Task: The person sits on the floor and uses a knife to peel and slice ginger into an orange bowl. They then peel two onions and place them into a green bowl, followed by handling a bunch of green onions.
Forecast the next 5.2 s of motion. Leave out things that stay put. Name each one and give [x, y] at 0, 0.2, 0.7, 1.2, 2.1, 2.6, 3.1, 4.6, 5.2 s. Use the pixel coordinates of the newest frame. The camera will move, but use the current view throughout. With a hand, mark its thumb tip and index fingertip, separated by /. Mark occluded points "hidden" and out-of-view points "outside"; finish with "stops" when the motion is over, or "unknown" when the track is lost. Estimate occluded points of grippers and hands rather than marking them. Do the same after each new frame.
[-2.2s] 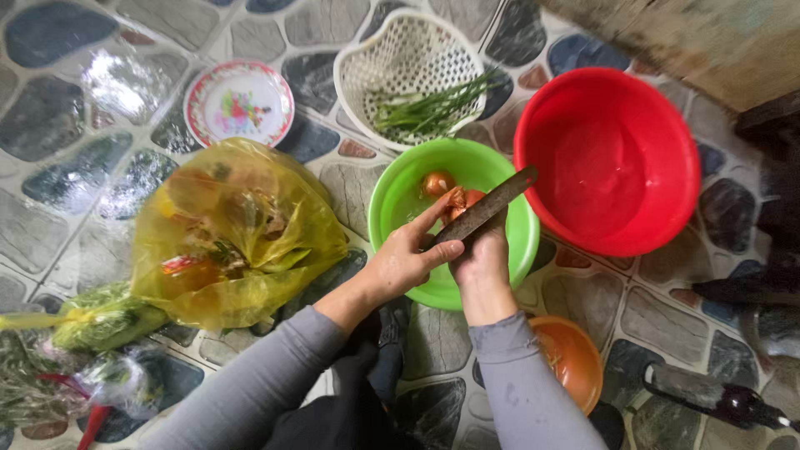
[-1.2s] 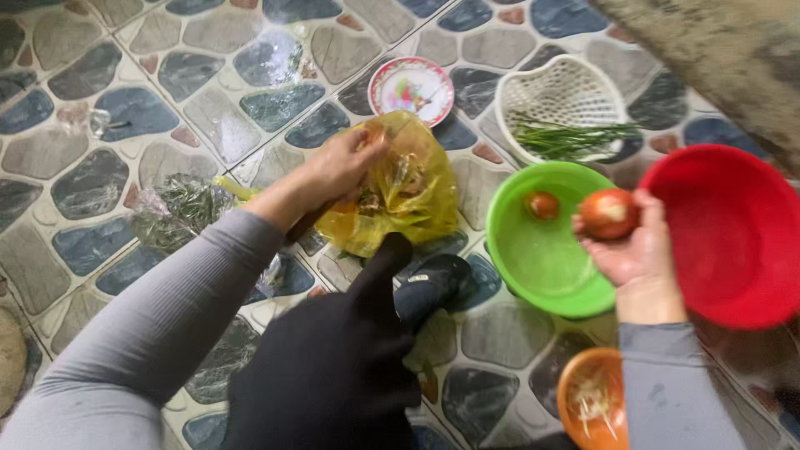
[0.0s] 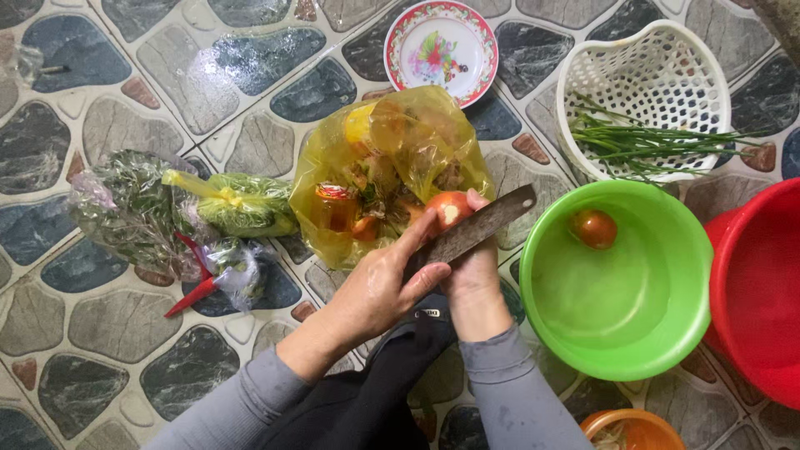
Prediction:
large dark-bladed kitchen knife: [460, 238] [461, 239] [451, 203] [390, 210] [439, 225] [363, 182] [402, 210] [430, 230] [425, 213]
large round onion: [450, 215] [453, 214] [444, 224] [453, 225] [434, 214] [450, 242] [431, 230] [442, 222] [432, 238]
left hand: [441, 271]/[428, 208] [445, 274]/[433, 208] [442, 220]/[431, 217] [383, 207]/[402, 208] [428, 253]/[419, 204] [367, 198]/[365, 181] [400, 229]/[396, 195] [418, 258]/[411, 214] [421, 236]/[410, 214]
right hand: [478, 192]/[446, 199] [481, 196]/[458, 200] [477, 202]/[453, 205] [487, 199]/[454, 197] [452, 206]/[433, 200] [470, 209]/[434, 216] [454, 198]/[427, 202] [474, 190]/[433, 191] [457, 206]/[433, 202]

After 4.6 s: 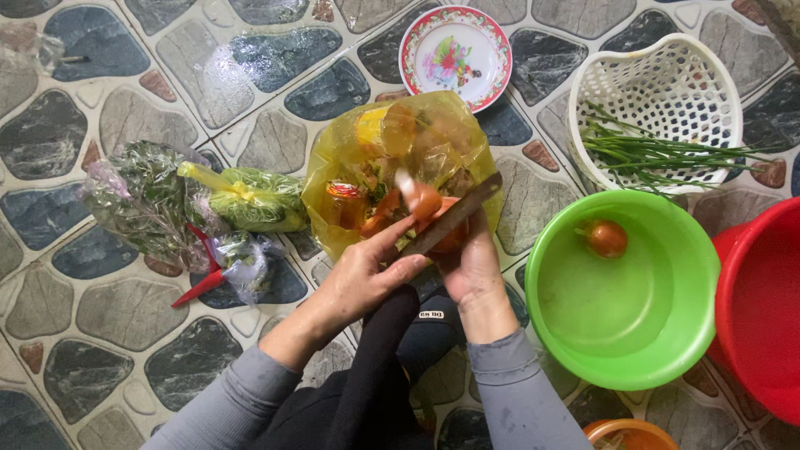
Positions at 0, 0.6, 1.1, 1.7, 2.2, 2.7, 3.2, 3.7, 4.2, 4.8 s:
large dark-bladed kitchen knife: [431, 234] [427, 217] [412, 239] [399, 239] [396, 207] [459, 241] [374, 189] [449, 232] [402, 197] [445, 230]
large round onion: [444, 226] [433, 242] [458, 248] [456, 236] [452, 246] [452, 225] [456, 237] [456, 227] [445, 254] [446, 222]
left hand: [419, 262]/[412, 217] [423, 241]/[412, 217] [405, 219]/[417, 240] [423, 256]/[417, 219] [403, 214]/[400, 194] [442, 270]/[439, 221] [372, 205]/[367, 191] [441, 259]/[434, 206] [393, 208]/[396, 193] [434, 253]/[427, 211]
right hand: [477, 195]/[435, 195] [459, 210]/[435, 206] [472, 212]/[446, 219] [485, 208]/[454, 214] [475, 211]/[446, 219] [473, 198]/[453, 206] [486, 206]/[443, 215] [493, 208]/[454, 205] [468, 229]/[429, 217] [467, 220]/[447, 195]

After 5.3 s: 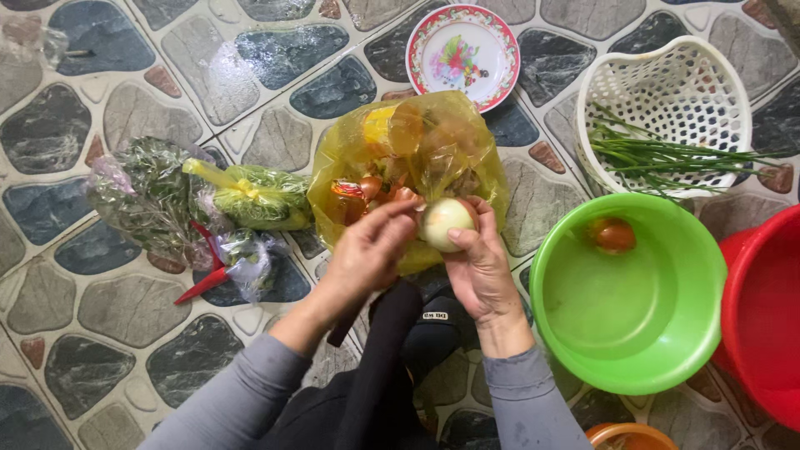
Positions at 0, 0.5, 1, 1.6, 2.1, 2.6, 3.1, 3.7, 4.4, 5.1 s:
large dark-bladed kitchen knife: [390, 244] [391, 246] [431, 236] [419, 218] [389, 207] [399, 201] [366, 204] [343, 234] [359, 211] [455, 243]
large round onion: [449, 224] [452, 222] [440, 226] [439, 234] [449, 236] [430, 240] [460, 229] [612, 235] [571, 294] [571, 294]
round onion with a small sprout: [612, 234] [612, 234] [612, 234] [612, 234] [612, 234] [612, 234] [612, 234] [585, 249] [571, 257] [466, 223]
left hand: [409, 225]/[412, 202] [400, 227]/[406, 208] [422, 256]/[417, 208] [417, 232]/[417, 207] [387, 213]/[398, 200] [396, 213]/[399, 196] [366, 203]/[365, 187] [372, 234]/[361, 197] [357, 248]/[346, 201] [448, 277]/[441, 212]
right hand: [457, 234]/[468, 200] [457, 231]/[466, 200] [425, 248]/[442, 200] [426, 252]/[443, 198] [461, 245]/[461, 201] [438, 241]/[449, 203] [507, 219]/[478, 197] [591, 243]/[611, 232] [548, 251]/[574, 241] [486, 204]/[470, 204]

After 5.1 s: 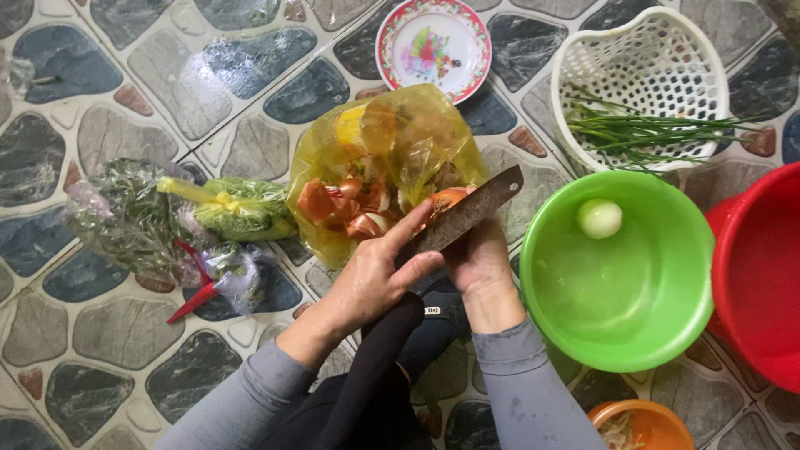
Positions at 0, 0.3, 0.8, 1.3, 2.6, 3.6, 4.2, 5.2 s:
large dark-bladed kitchen knife: [444, 228] [438, 223] [382, 201] [442, 219] [440, 199] [444, 204] [376, 186] [390, 228]
round onion with a small sprout: [452, 206] [442, 211] [437, 214] [440, 200] [427, 194] [430, 195] [444, 203] [440, 224]
left hand: [439, 262]/[428, 197] [436, 241]/[419, 202] [380, 212]/[371, 177] [433, 249]/[422, 197] [428, 238]/[417, 197] [426, 238]/[417, 198] [370, 208]/[349, 175] [416, 216]/[414, 217]
right hand: [473, 186]/[457, 188] [467, 196]/[446, 197] [466, 181]/[438, 186] [467, 179]/[446, 185] [461, 174]/[438, 177] [461, 175]/[435, 178] [473, 180]/[444, 175] [467, 185]/[438, 189]

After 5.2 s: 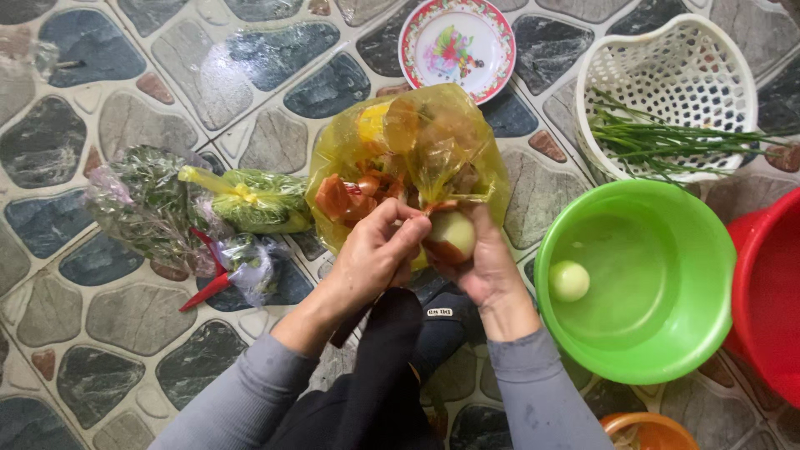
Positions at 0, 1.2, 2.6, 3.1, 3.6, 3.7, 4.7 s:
large dark-bladed kitchen knife: [398, 238] [418, 227] [398, 198] [361, 183] [354, 223] [403, 226] [498, 215]
round onion with a small sprout: [449, 236] [451, 231] [439, 227] [472, 227] [635, 290] [639, 298] [611, 283]
left hand: [425, 227]/[422, 228] [408, 225]/[432, 210] [397, 210]/[401, 185] [367, 196]/[370, 174] [386, 229]/[361, 171] [422, 246]/[423, 191] [539, 213]/[563, 179]
right hand: [477, 197]/[448, 199] [469, 190]/[450, 194] [456, 233]/[446, 192] [490, 223]/[474, 193] [641, 277]/[651, 269] [619, 287]/[646, 284] [593, 267]/[600, 265]

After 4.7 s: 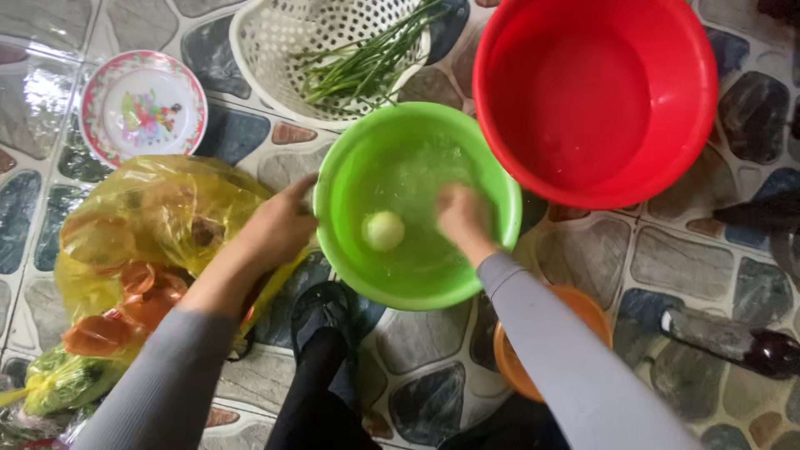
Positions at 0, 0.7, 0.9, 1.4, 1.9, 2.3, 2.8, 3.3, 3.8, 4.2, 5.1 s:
large dark-bladed kitchen knife: [281, 250] [241, 257] [258, 249] [406, 164] [491, 120] [482, 134] [412, 193] [425, 228] [345, 234] [441, 249] [214, 225]
large round onion: [384, 230] [407, 236] [377, 266] [548, 134] [584, 141] [560, 132] [550, 125] [583, 332] [545, 335] [563, 369] hidden
round onion with a small sprout: [456, 206] [415, 262] [406, 267] [515, 191] [552, 188] [534, 170] [517, 158] [556, 362] [507, 350] hidden hidden
left hand: [314, 221]/[318, 171] [259, 266]/[248, 225] [274, 260]/[263, 214] [430, 163]/[444, 124] [516, 134]/[508, 127] [489, 141]/[482, 135] [442, 179]/[452, 169] [443, 234]/[440, 232] [352, 255]/[341, 221] [427, 267]/[419, 204] [224, 246]/[189, 209]
right hand: [432, 204]/[438, 197] [393, 257]/[405, 209] [385, 295]/[372, 241] [510, 150]/[539, 129] [563, 141]/[582, 123] [543, 141]/[549, 121] [528, 121]/[531, 103] [579, 313]/[568, 295] [525, 322]/[561, 313] [493, 314]/[497, 298] [319, 99]/[322, 69]

